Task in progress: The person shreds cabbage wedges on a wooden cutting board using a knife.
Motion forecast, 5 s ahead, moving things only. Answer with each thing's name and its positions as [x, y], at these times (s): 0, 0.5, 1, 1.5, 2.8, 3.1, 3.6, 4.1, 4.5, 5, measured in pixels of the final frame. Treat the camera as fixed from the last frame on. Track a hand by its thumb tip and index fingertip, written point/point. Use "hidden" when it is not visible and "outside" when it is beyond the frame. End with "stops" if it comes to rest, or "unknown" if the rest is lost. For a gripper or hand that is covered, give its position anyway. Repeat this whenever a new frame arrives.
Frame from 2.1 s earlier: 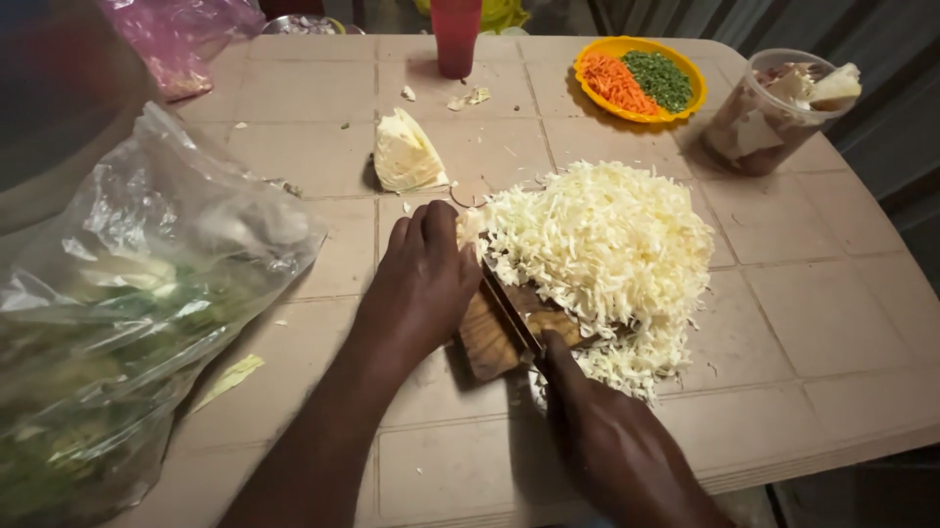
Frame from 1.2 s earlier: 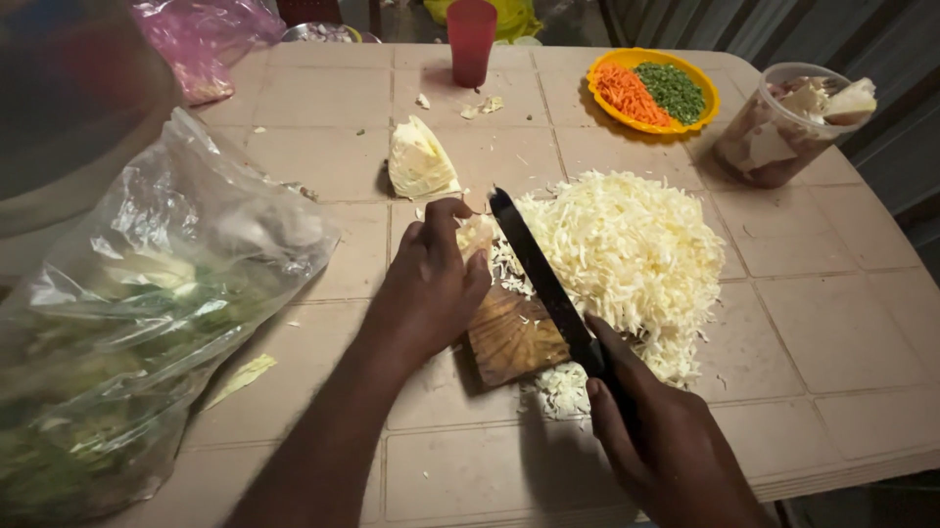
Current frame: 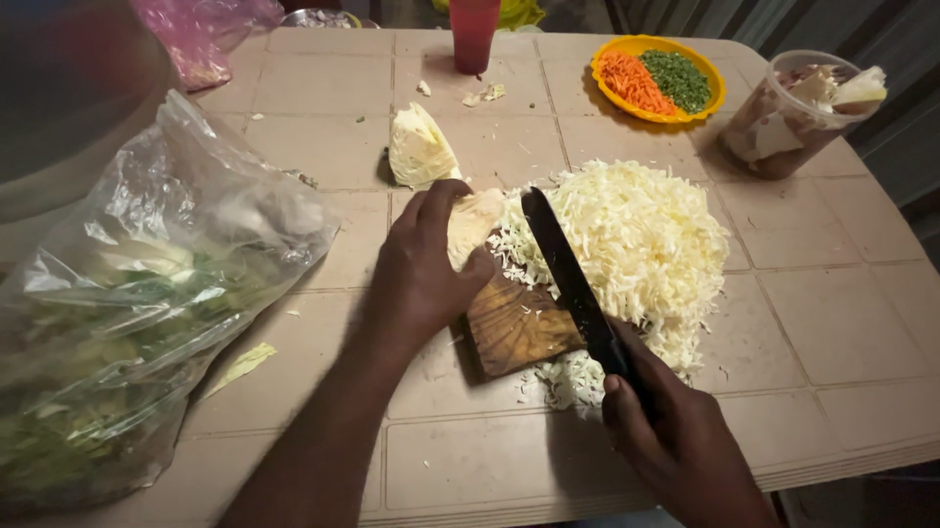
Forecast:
black-handled kitchen knife: [587, 315] [576, 337] [547, 318] [541, 321] [596, 295] [607, 258] [573, 230] [570, 234] [587, 234] [626, 251]
small pale cabbage wedge: [470, 227] [470, 262] [467, 261] [467, 263] [464, 259] [470, 257] [487, 247] [491, 245] [488, 243] [478, 252]
left hand: [484, 253]/[463, 188] [474, 291]/[476, 236] [473, 287]/[471, 234] [473, 289]/[472, 237] [468, 287]/[464, 228] [474, 284]/[475, 186] [488, 275]/[507, 180] [500, 276]/[508, 179] [502, 278]/[491, 135] [495, 281]/[463, 205]
right hand: [610, 393]/[603, 323] [602, 406]/[603, 340] [562, 377]/[561, 302] [568, 392]/[567, 318] [636, 361]/[625, 297] [657, 325]/[630, 256] [655, 298]/[593, 223] [661, 300]/[593, 224] [642, 294]/[611, 224] [656, 313]/[653, 258]

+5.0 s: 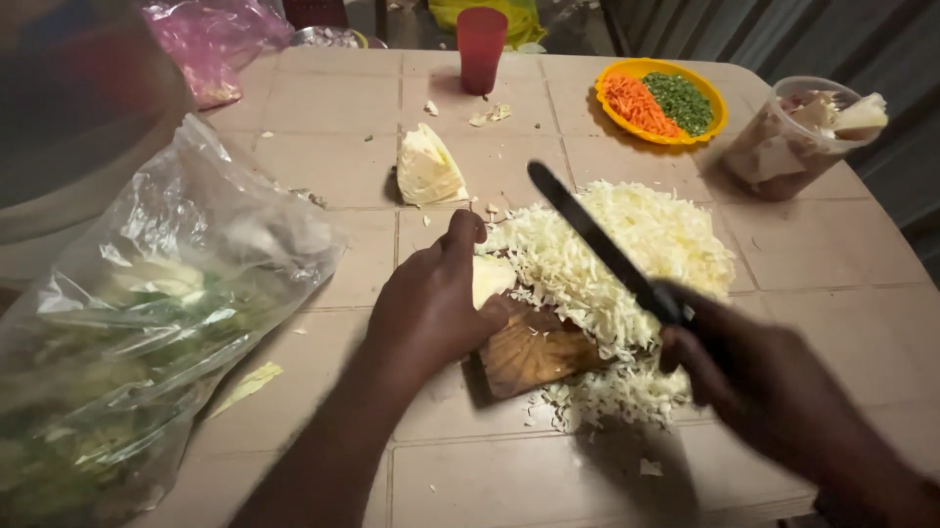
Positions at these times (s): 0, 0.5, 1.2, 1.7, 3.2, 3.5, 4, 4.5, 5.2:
black-handled kitchen knife: [634, 279] [553, 311] [559, 320] [559, 320] [560, 317] [588, 336] [587, 338] [581, 349] [594, 368]
small pale cabbage wedge: [488, 279] [498, 289] [492, 285] [496, 282] [501, 286] [499, 290] stops
left hand: [504, 308]/[473, 232] [498, 321]/[522, 256] [497, 317]/[514, 267] [496, 317]/[514, 264] [502, 317]/[496, 252] [495, 321]/[493, 264] stops
right hand: [665, 343]/[662, 287] [596, 404]/[570, 311] [487, 197]/[488, 189] [479, 190]/[483, 186] [580, 403]/[590, 325] [608, 393]/[606, 322] [635, 419]/[615, 334] [622, 435]/[607, 341] [655, 463]/[633, 382]

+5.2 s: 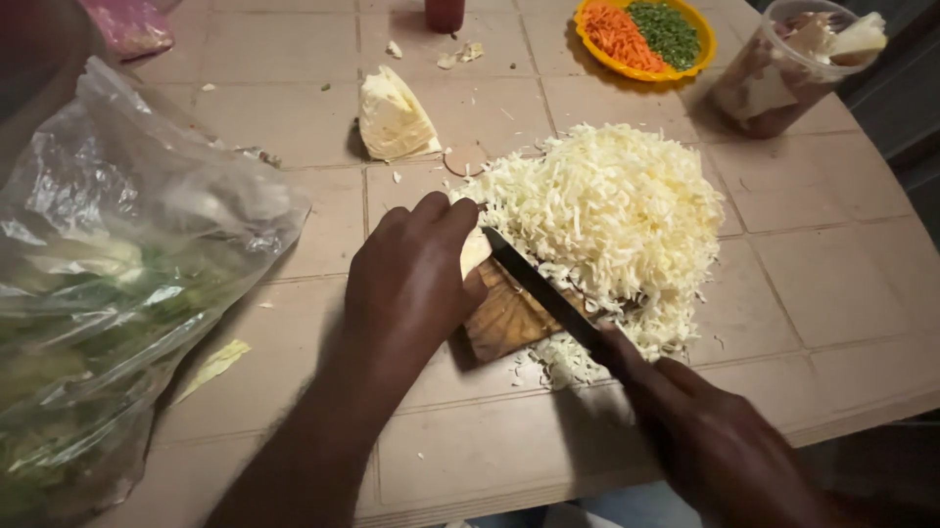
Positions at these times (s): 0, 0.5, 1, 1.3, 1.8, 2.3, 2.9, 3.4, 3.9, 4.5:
black-handled kitchen knife: [576, 323] [570, 310] [540, 287] [577, 323] [577, 306] [543, 288] [610, 343] [570, 307] [539, 282] [615, 311]
left hand: [468, 282]/[468, 222] [467, 280]/[469, 221] [465, 277]/[466, 225] [467, 281]/[469, 220] [467, 279]/[475, 216] [473, 282]/[474, 222] [479, 280]/[462, 213] [472, 282]/[467, 214] [483, 276]/[467, 227] [485, 274]/[472, 216]
right hand: [639, 413]/[616, 334] [620, 400]/[598, 305] [585, 375]/[558, 271] [643, 418]/[611, 332] [633, 401]/[615, 314] [583, 372]/[558, 271] [690, 430]/[655, 349] [620, 400]/[598, 303] [579, 359]/[553, 265] [680, 405]/[658, 319]

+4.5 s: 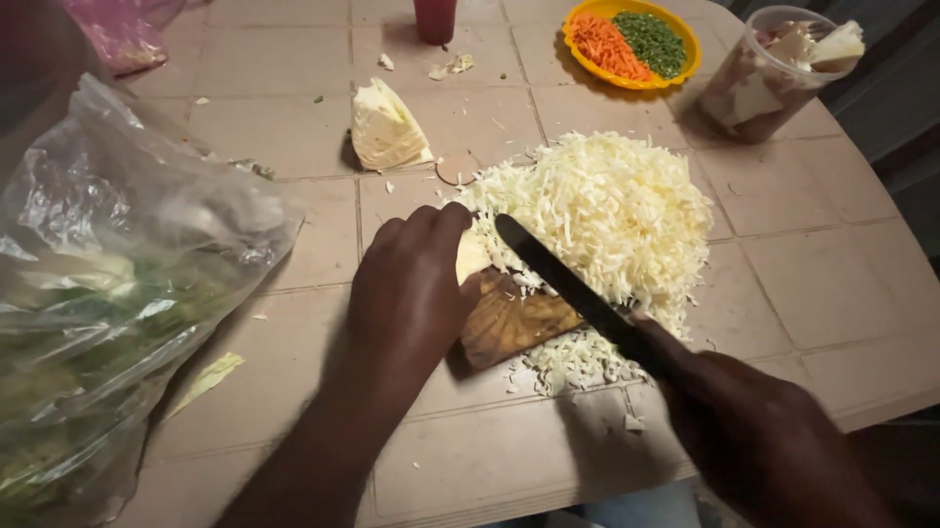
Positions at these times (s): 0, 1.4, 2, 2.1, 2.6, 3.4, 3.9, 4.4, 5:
black-handled kitchen knife: [605, 318] [621, 336] [547, 303] [534, 295] [524, 283] [558, 326] [615, 337] [549, 313] [593, 358]
small pale cabbage wedge: [468, 257] [467, 256] [467, 256] [466, 258] [468, 257] [488, 264] [474, 263] stops
left hand: [476, 284]/[462, 227] [476, 286]/[459, 228] [473, 288]/[463, 226] [474, 287]/[462, 226] [474, 289]/[461, 233] [494, 295]/[478, 250] [482, 297]/[464, 233] [488, 293]/[472, 234] [486, 288]/[464, 228]
right hand: [672, 411]/[648, 325] [697, 430]/[665, 340] [584, 385]/[565, 292] [575, 375]/[548, 283] [558, 349]/[534, 266] [597, 416]/[575, 314] [673, 431]/[657, 342] [586, 396]/[563, 294] [660, 447]/[631, 368]

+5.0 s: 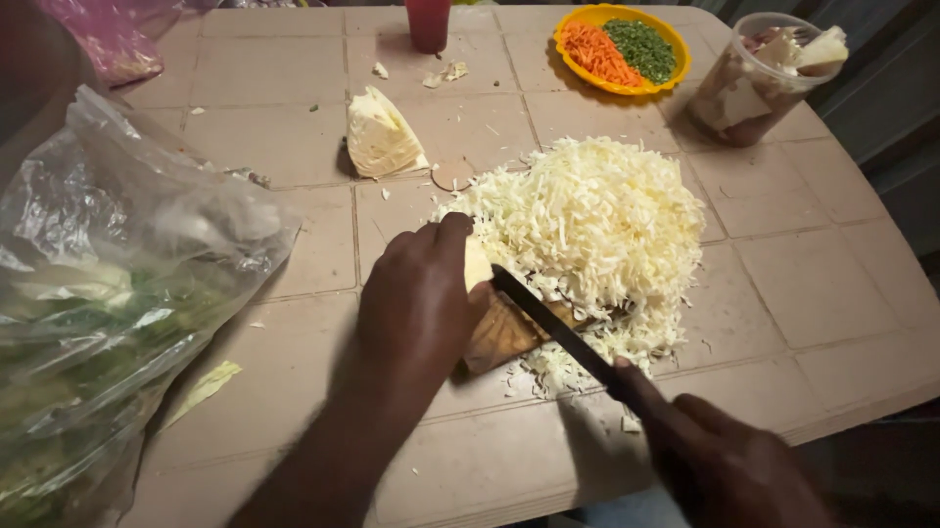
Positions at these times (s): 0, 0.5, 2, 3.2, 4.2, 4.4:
black-handled kitchen knife: [593, 361] [568, 322] [569, 319] [632, 363] [603, 320] [578, 328]
left hand: [487, 292]/[465, 232] [495, 296]/[465, 238] [473, 299]/[458, 249] [481, 300]/[454, 243] [473, 299]/[448, 234] [474, 298]/[446, 237]
right hand: [660, 448]/[631, 370] [620, 417]/[605, 323] [616, 414]/[604, 322] [710, 455]/[676, 371] [648, 405]/[636, 327] [623, 404]/[607, 327]

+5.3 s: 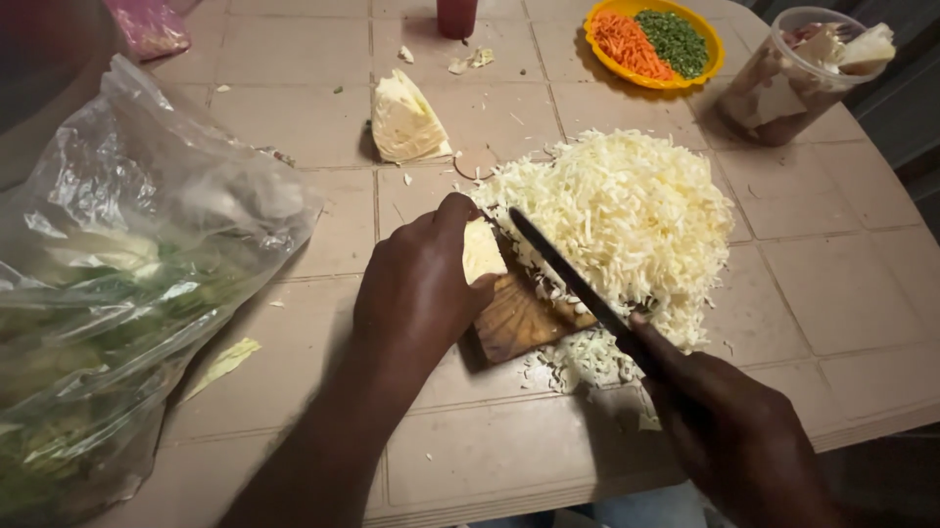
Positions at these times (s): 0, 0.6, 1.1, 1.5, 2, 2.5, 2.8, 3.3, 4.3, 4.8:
black-handled kitchen knife: [608, 320] [567, 304] [555, 297] [546, 287] [568, 291] [556, 294] [535, 288] [544, 294] [551, 311] [625, 303]
right hand: [650, 392]/[641, 324] [612, 398]/[603, 308] [591, 383]/[580, 294] [587, 374]/[572, 284] [608, 381]/[602, 290] [597, 387]/[589, 296] [581, 372]/[557, 284] [585, 377]/[567, 285] [603, 398]/[579, 307] [676, 408]/[668, 320]

